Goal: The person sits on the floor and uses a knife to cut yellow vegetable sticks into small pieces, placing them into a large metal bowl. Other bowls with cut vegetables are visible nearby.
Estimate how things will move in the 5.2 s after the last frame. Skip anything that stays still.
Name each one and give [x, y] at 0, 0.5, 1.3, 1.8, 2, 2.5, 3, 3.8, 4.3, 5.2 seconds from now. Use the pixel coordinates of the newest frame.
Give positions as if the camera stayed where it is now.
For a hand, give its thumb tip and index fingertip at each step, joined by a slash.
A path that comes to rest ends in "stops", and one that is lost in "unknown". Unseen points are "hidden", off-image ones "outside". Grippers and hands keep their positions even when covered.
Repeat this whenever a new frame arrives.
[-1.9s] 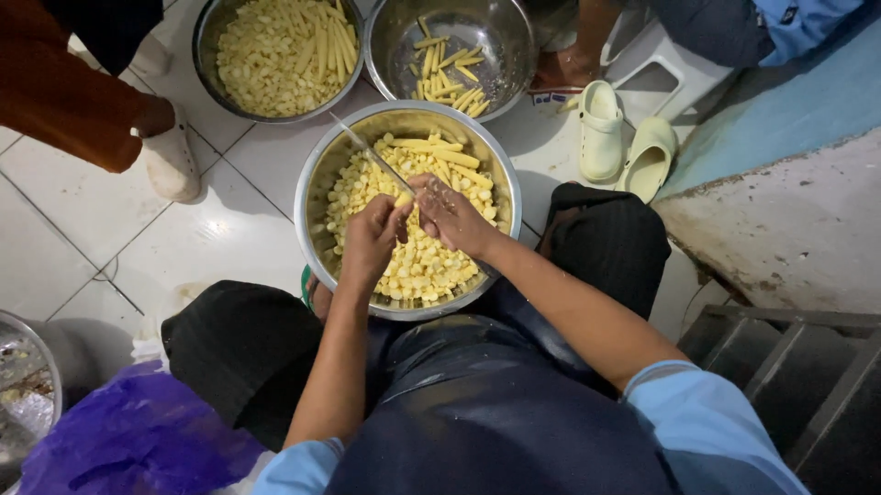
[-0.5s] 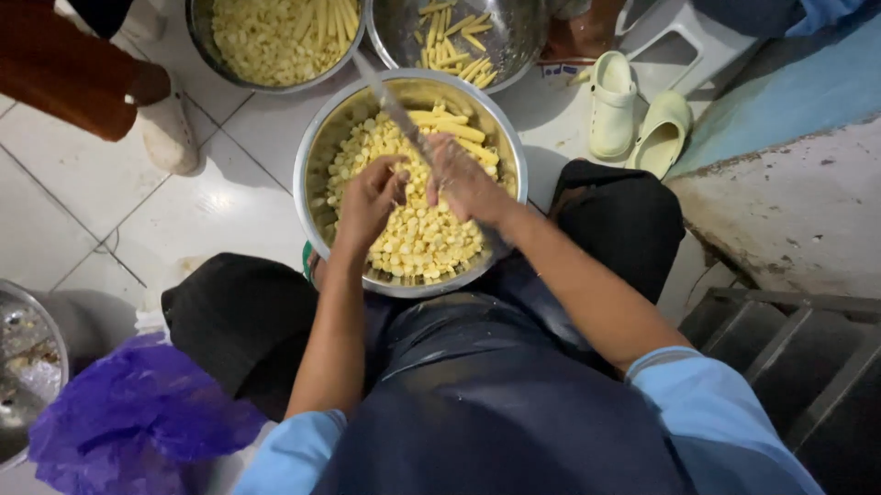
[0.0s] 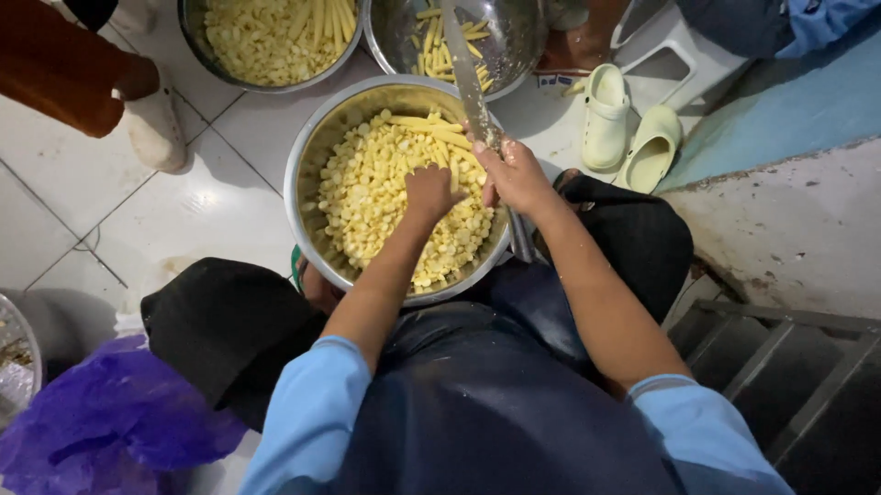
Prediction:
long steel knife: [486, 132] [440, 133] [418, 148] [420, 150] [409, 163] [409, 163] [409, 152] [416, 167] [407, 170] [408, 170]
baby corn stick: hidden [437, 166] [418, 181] [423, 186] [413, 184] [417, 187] [409, 192] stops
left hand: [464, 198]/[445, 181] [429, 186]/[424, 184] [414, 194]/[414, 196] [419, 197]/[419, 196] [411, 193]/[412, 194] [420, 193]/[422, 196] [408, 194]/[415, 203] [400, 187]/[404, 199] [405, 191]/[409, 203] [408, 193]/[412, 197]
right hand: [467, 141]/[467, 148] [452, 145]/[446, 171] [427, 160]/[435, 192] [423, 164]/[419, 169] [419, 169]/[410, 168] [412, 177]/[413, 175] [421, 172]/[421, 166] [419, 178]/[410, 168] [415, 183]/[410, 187] [415, 189]/[414, 185]

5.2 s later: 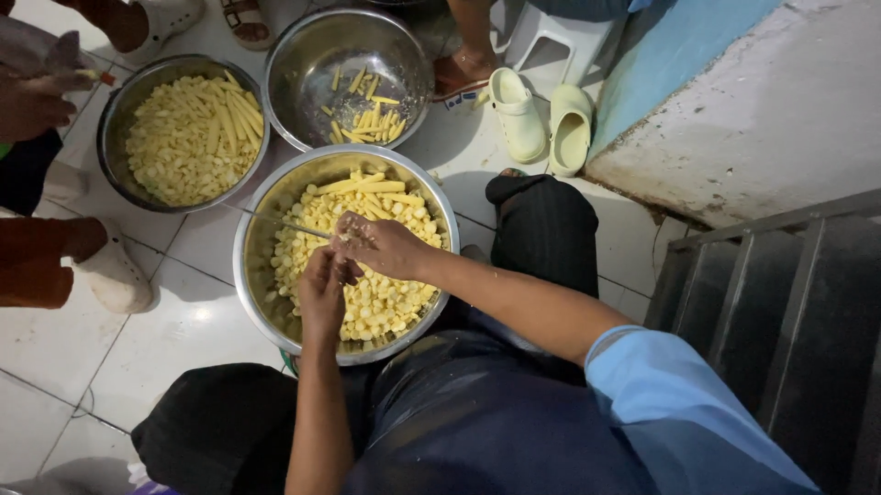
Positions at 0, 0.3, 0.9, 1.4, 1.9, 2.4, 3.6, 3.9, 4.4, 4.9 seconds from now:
long steel knife: [325, 235] [340, 239] [424, 181] [431, 196] [420, 189] [397, 168] [322, 228] [318, 236] [318, 230] [328, 228]
baby corn stick: hidden hidden hidden hidden [373, 174] [354, 201] [316, 257] [304, 256] [308, 252] [315, 238]
left hand: [339, 253]/[346, 255] [356, 251]/[359, 257] [374, 201]/[378, 176] [382, 193]/[381, 184] [376, 198]/[374, 181] [345, 226]/[328, 225] [325, 257]/[320, 269] [319, 257]/[316, 269] [324, 250]/[323, 255] [327, 238]/[327, 240]
right hand: [336, 250]/[338, 245] [349, 240]/[347, 256] [404, 200]/[402, 192] [412, 207]/[408, 204] [401, 204]/[401, 198] [381, 184]/[372, 186] [320, 212]/[325, 255] [312, 225]/[316, 246] [316, 212]/[312, 234] [325, 212]/[327, 234]

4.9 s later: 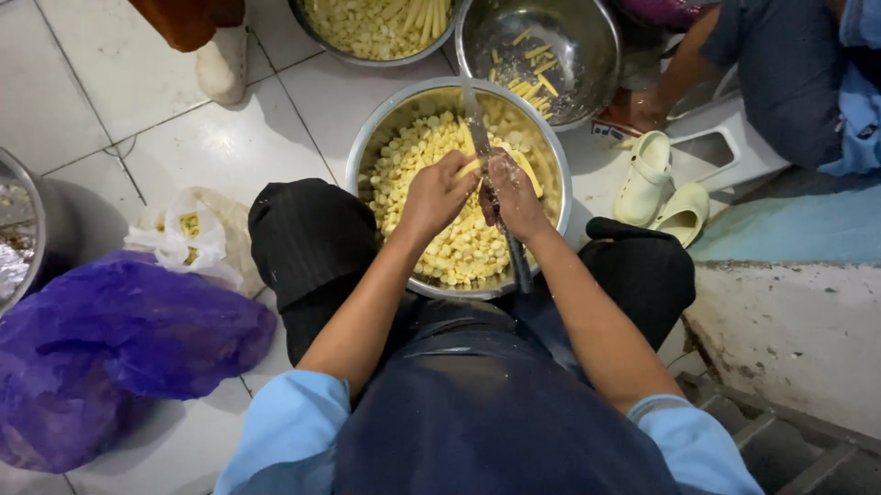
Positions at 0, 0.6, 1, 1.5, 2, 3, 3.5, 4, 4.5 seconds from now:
long steel knife: [489, 168] [496, 171] [508, 170] [502, 169] [504, 173] [506, 173] [505, 176] [540, 172] [545, 181]
baby corn stick: [469, 168] [476, 173] [481, 164] [488, 178] [479, 172] [495, 168] [492, 170] hidden hidden
baby corn stick: hidden hidden hidden hidden hidden hidden hidden [460, 183] [497, 166]
left hand: [483, 175]/[475, 176] [485, 184]/[474, 184] [475, 172]/[468, 181] [490, 181]/[485, 191] [486, 175]/[475, 190] [501, 174]/[490, 187] [496, 181]/[485, 192] [455, 210]/[448, 206] [485, 190]/[473, 191]
right hand: [503, 153]/[480, 171] [506, 158]/[487, 169] [521, 151]/[488, 170] [519, 145]/[496, 168] [520, 148]/[488, 169] [516, 151]/[491, 171] [514, 156]/[497, 169] [555, 138]/[519, 160] [542, 142]/[521, 154]

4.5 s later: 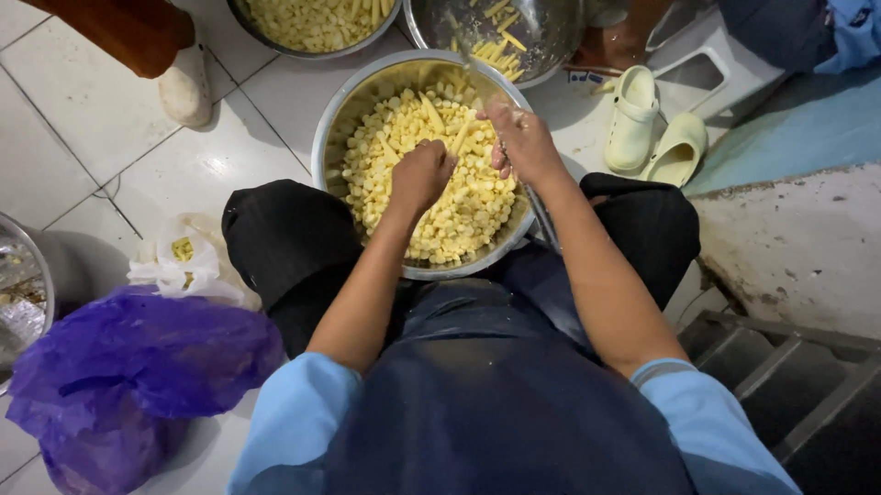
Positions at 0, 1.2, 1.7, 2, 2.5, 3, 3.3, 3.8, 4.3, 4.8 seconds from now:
long steel knife: [505, 142] [478, 146] [471, 152] [472, 157] [480, 140] [508, 123] [526, 128] [537, 121] [517, 133] [496, 136]
baby corn stick: [461, 136] [460, 151] [453, 147] [455, 150] [469, 140] [497, 120] hidden hidden hidden hidden
baby corn stick: hidden hidden hidden hidden hidden hidden hidden [477, 127] [484, 125] [467, 142]
left hand: [453, 163]/[443, 167] [455, 162]/[451, 161] [453, 156]/[447, 160] [459, 157]/[450, 164] [473, 144]/[468, 155] [499, 118]/[491, 134] [467, 138]/[473, 120] [459, 159]/[464, 142] [490, 136]/[485, 139] [460, 152]/[459, 160]
right hand: [492, 102]/[478, 118] [472, 119]/[465, 142] [469, 129]/[460, 153] [467, 129]/[458, 153] [490, 118]/[467, 148] [527, 99]/[495, 118] [536, 94]/[510, 106] [550, 89]/[516, 112] [513, 102]/[497, 115] [498, 107]/[480, 125]

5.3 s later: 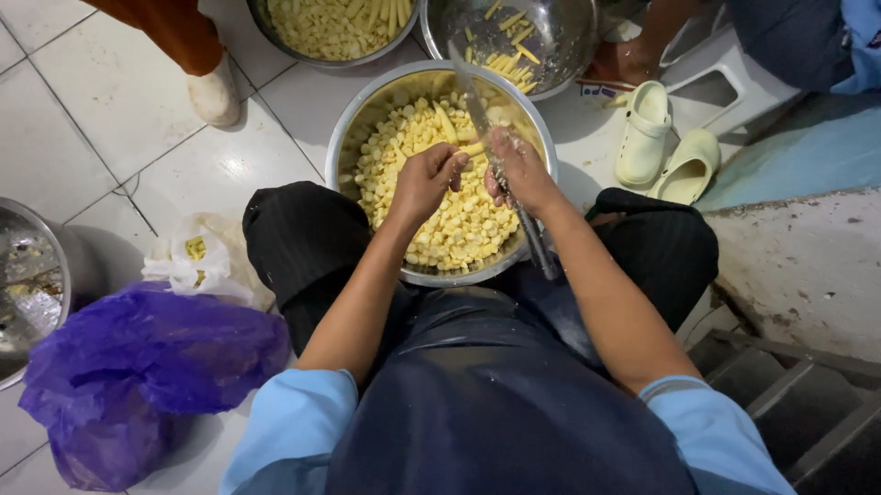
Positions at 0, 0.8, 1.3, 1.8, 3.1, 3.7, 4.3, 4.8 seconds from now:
long steel knife: [496, 158] [488, 162] [486, 155] [487, 164] [501, 157] [501, 157] [493, 163] [557, 139]
left hand: [465, 156]/[468, 169] [470, 160]/[472, 170] [479, 166]/[478, 180] [476, 164]/[474, 180] [473, 164]/[477, 160] [470, 162]/[472, 174] [481, 164]/[482, 174] [463, 142]/[465, 140]
right hand: [498, 119]/[481, 149] [487, 138]/[478, 160] [486, 145]/[478, 160] [489, 145]/[480, 162] [504, 133]/[484, 158] [510, 127]/[483, 142] [495, 137]/[482, 159] [579, 106]/[531, 129]

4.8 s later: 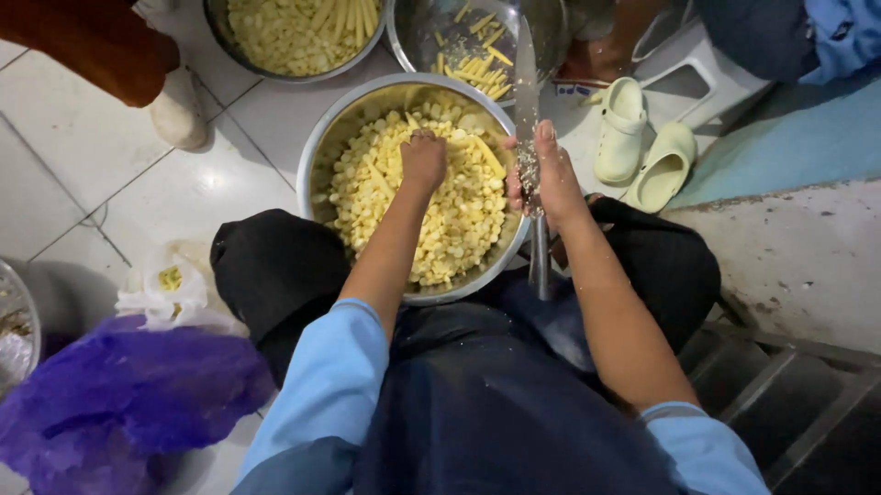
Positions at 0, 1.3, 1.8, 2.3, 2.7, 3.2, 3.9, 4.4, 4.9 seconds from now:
long steel knife: [529, 154] [468, 175] [467, 173] [458, 181] [462, 182] [467, 174] [462, 177] [471, 173] [510, 153]
baby corn stick: [443, 133] [439, 170] [445, 178] [440, 174] [437, 166] [443, 169] [452, 182] [451, 172] hidden
left hand: [438, 152]/[441, 150] [428, 181]/[429, 181] [436, 184]/[440, 187] [438, 176]/[442, 185] [440, 169]/[440, 180] [441, 179]/[442, 190] [464, 185]/[461, 205] [460, 174]/[457, 196] [418, 143]/[437, 135]
right hand: [548, 122]/[503, 144] [464, 142]/[453, 157] [466, 140]/[457, 167] [447, 159]/[445, 173] [463, 151]/[449, 173] [468, 142]/[447, 172] [466, 146]/[452, 173] [484, 148]/[451, 179] [523, 119]/[487, 138]

